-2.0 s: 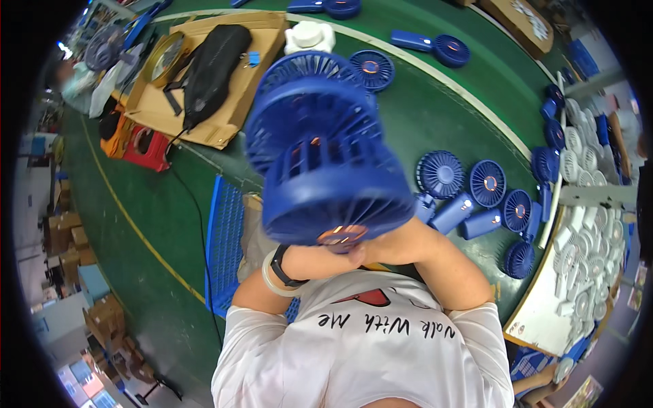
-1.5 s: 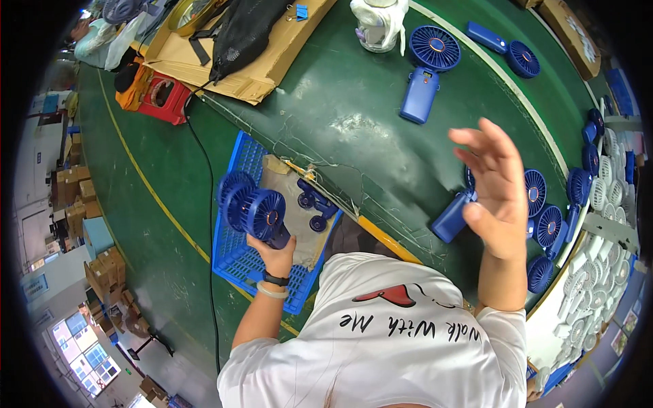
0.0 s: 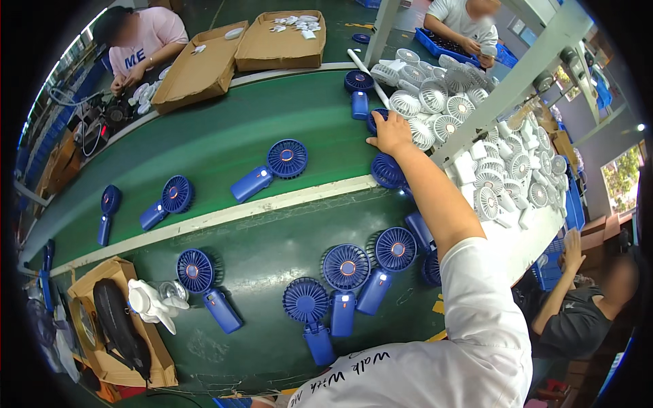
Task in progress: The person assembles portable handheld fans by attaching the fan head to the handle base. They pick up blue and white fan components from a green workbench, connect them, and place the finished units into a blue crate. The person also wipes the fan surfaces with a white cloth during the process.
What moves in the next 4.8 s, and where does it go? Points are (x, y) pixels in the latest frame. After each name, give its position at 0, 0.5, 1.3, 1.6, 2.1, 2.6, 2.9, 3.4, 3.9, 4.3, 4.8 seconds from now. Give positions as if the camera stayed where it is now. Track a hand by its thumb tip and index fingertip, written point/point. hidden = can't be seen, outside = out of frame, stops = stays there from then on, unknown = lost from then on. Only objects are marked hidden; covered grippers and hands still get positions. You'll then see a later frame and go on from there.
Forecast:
blue handheld fan: (379, 122) (379, 122) (365, 102) (319, 128) (283, 157) (276, 196) (262, 231) (259, 276) (264, 279) (269, 279) (263, 277)
blue handheld fan: (359, 93) (359, 93) (359, 93) (359, 93) (359, 87) (342, 101) (341, 169) (343, 203) (329, 221) (325, 226) (324, 234)
left hand: (326, 346)/(327, 330) (335, 342)/(341, 329) (287, 307)/(292, 292) (340, 212)/(299, 159) (245, 193)/(300, 186) (303, 249)/(290, 206) (251, 263)/(274, 231) (274, 313)/(270, 275) (281, 301)/(268, 273) (284, 302)/(271, 274) (283, 301)/(265, 273)
right hand: (371, 140)/(376, 114) (376, 112)/(384, 98) (367, 118)/(377, 98) (306, 132)/(309, 113) (360, 103)/(373, 93) (366, 112)/(342, 114) (383, 178)/(336, 193) (365, 220)/(320, 225) (350, 234)/(310, 236) (351, 235)/(307, 243) (335, 258)/(306, 253)

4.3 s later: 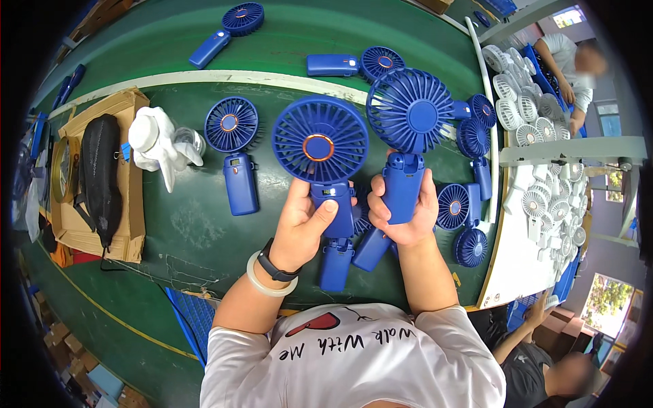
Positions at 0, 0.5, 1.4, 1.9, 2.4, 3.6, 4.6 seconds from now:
blue handheld fan: (326, 168) (321, 163) (300, 160) (308, 171) (289, 169) (281, 168) (281, 176)
blue handheld fan: (407, 146) (407, 153) (387, 165) (391, 162) (332, 150) (324, 149) (329, 154)
blue handheld fan: (356, 64) (356, 64) (356, 64) (356, 64) (356, 64) (438, 127) (398, 148)
left hand: (337, 202)/(330, 165) (337, 200)/(324, 160) (343, 217)/(321, 167) (341, 237)/(346, 181) (322, 231)/(325, 159) (316, 229)/(311, 155) (324, 236)/(328, 163)
right hand: (434, 168)/(387, 151) (416, 181)/(382, 160) (376, 196)/(373, 170) (378, 193)/(378, 166) (363, 199)/(363, 153) (451, 158)/(404, 154) (382, 178)/(386, 149)

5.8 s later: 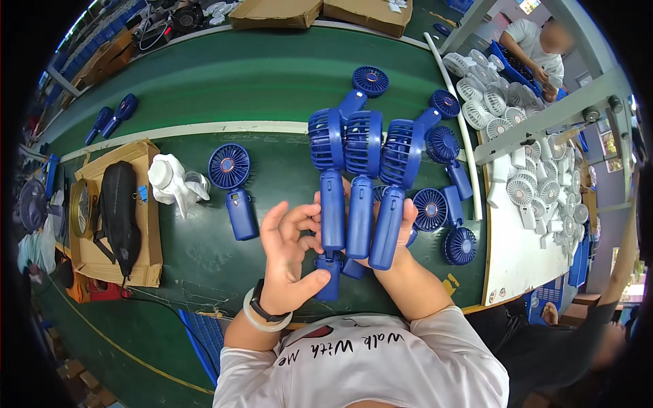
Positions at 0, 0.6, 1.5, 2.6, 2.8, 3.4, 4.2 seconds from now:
blue handheld fan: (329, 178) (247, 265) (184, 354) hidden hidden hidden hidden
blue handheld fan: (361, 182) (215, 210) (189, 337) hidden hidden hidden hidden
blue handheld fan: (395, 192) (200, 175) (195, 323) hidden hidden hidden hidden
blue handheld fan: (362, 89) (362, 89) (362, 89) (362, 89) (362, 89) (412, 100) (384, 88)
blue handheld fan: (437, 109) (437, 109) (437, 109) (437, 109) (437, 109) (437, 109) (412, 84)
left hand: (332, 282)/(286, 201) (305, 301)/(278, 263) (200, 375)/(200, 328) (289, 317)/(285, 318) (286, 315)/(282, 315) (272, 348)/(276, 343) (272, 344)/(284, 316)
right hand: (420, 201)/(335, 175) (281, 315)/(258, 233) (280, 315)/(255, 271) (405, 272)/(394, 252) (419, 260)/(411, 240) (404, 114)/(429, 110) (394, 114)/(411, 105)

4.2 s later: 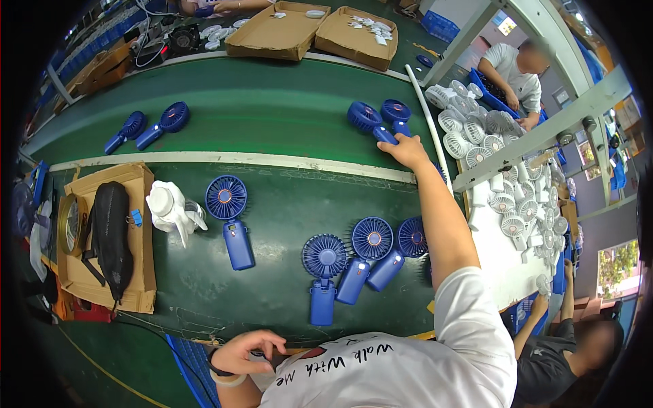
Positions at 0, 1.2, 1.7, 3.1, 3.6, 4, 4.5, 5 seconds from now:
blue handheld fan: (371, 122) (298, 221) (298, 219) (297, 228) (299, 229) (291, 226) (265, 221) (282, 230)
blue handheld fan: (398, 118) (354, 207) (366, 202) (359, 209) (359, 209) (365, 206) (354, 213) (356, 214)
left hand: (273, 370)/(283, 342) (271, 241)/(307, 224) (307, 254)/(306, 224) (314, 256)/(304, 229) (312, 256)/(303, 228) (306, 251)/(289, 225) (308, 257)/(284, 228) (319, 273)/(309, 248)
right hand: (380, 148)/(396, 138) (359, 243)/(341, 217) (358, 255)/(352, 205) (371, 259)/(346, 210) (371, 257)/(347, 211) (381, 224)/(349, 216) (350, 240)/(348, 219) (350, 242)/(348, 222)

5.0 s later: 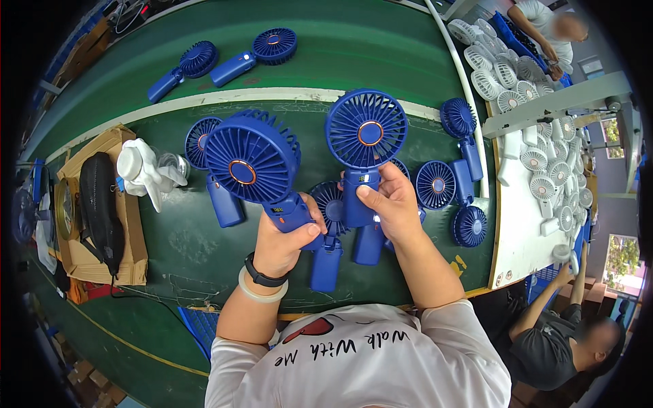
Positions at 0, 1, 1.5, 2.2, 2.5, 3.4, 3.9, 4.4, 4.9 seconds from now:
blue handheld fan: (265, 178) (285, 186) (297, 194) (287, 181) (246, 182) (255, 186) stops
blue handheld fan: (364, 155) (322, 170) (347, 167) (320, 161) (276, 163) (288, 162) (291, 164) (284, 165) (285, 165)
blue handheld fan: (428, 194) (428, 194) (428, 194) (428, 194) (428, 194) (420, 204) (440, 205) (406, 143) (404, 134)
left hand: (317, 231)/(305, 199) (303, 249)/(320, 182) (323, 264)/(328, 188) (287, 226)/(312, 179) (246, 214)/(275, 169) (280, 235)/(285, 171) stops
right hand: (357, 190)/(356, 165) (330, 233)/(334, 178) (333, 204)/(335, 173) (310, 242)/(311, 223) (328, 305)/(338, 293) (390, 247)/(400, 225) (450, 241)/(431, 204) (439, 177)/(391, 145) (442, 159)/(388, 153)

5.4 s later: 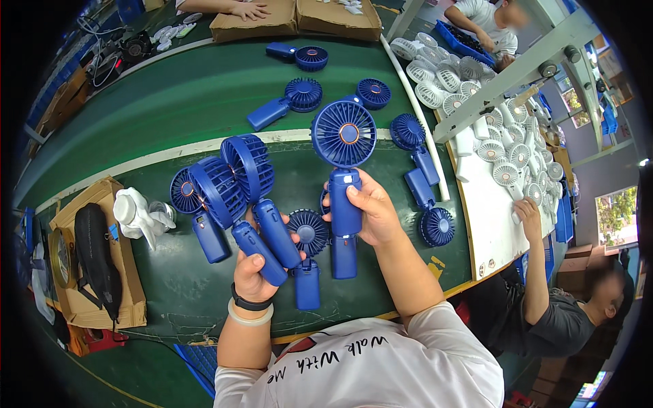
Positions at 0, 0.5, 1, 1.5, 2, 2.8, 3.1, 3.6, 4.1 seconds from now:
blue handheld fan: (236, 218) (231, 222) (248, 229) (180, 299) (97, 317) (110, 334) (118, 378) (219, 217) (213, 229)
blue handheld fan: (260, 199) (255, 199) (280, 213) (215, 284) (106, 294) (118, 316) (105, 343) (237, 180) (237, 206)
blue handheld fan: (344, 165) (337, 162) (324, 164) (257, 213) (95, 264) (110, 269) stops
blue handheld fan: (287, 102) (287, 102) (287, 102) (287, 102) (287, 102) (332, 85) (321, 96) (303, 127) (287, 143)
left hand: (260, 257)/(269, 207) (259, 259)/(263, 205) (265, 282)/(298, 218) (212, 354)/(249, 279) (112, 318)/(110, 299) (119, 325)/(122, 312) (130, 341)/(112, 319) (277, 248)/(256, 204) (231, 253)/(251, 207)
right hand: (349, 188)/(337, 173) (337, 187)/(329, 168) (328, 188)/(312, 162) (280, 255)/(234, 239) (301, 162)/(287, 155) (332, 109)/(349, 93) (341, 137)/(324, 117) (312, 168)/(304, 145) (301, 182)/(294, 161)

